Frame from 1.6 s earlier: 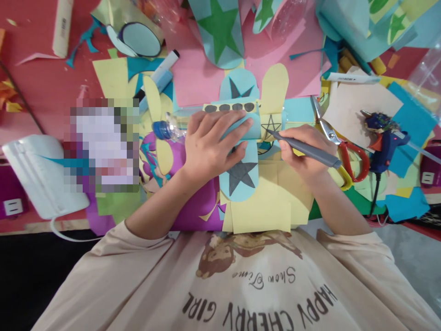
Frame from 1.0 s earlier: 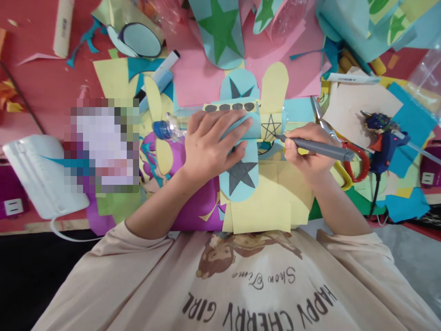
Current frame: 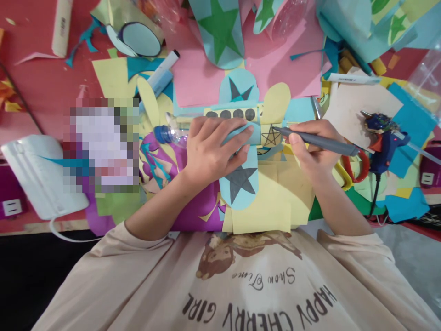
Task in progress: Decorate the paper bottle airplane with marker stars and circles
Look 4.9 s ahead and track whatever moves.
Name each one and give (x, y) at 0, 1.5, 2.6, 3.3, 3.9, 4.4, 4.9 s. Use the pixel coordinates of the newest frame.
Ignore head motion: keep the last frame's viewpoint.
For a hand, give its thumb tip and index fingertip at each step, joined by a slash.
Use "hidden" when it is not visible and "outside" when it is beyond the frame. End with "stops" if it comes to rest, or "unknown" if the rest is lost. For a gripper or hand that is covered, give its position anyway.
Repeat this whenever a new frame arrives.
gray marker pen: (317, 141) (317, 142) (309, 147) (311, 146) stops
left hand: (246, 145)/(255, 132) (245, 146)/(254, 131) (243, 143)/(255, 124) stops
right hand: (289, 137)/(288, 130) (289, 137)/(287, 135) (283, 141)/(282, 139) (287, 138)/(287, 136) (285, 141)/(285, 141) stops

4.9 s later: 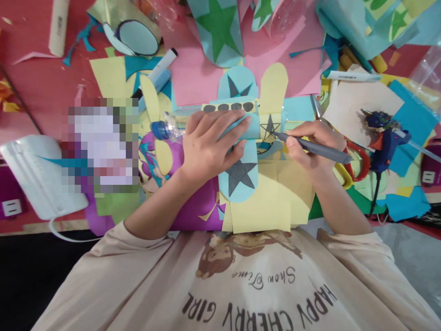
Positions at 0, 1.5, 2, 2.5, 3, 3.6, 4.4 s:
right hand: (285, 140)/(285, 142) (285, 141)/(284, 139) (291, 137)/(289, 138) (284, 138)/(283, 132) (279, 143)/(279, 144) (281, 142)/(281, 140) (288, 138)/(287, 135)

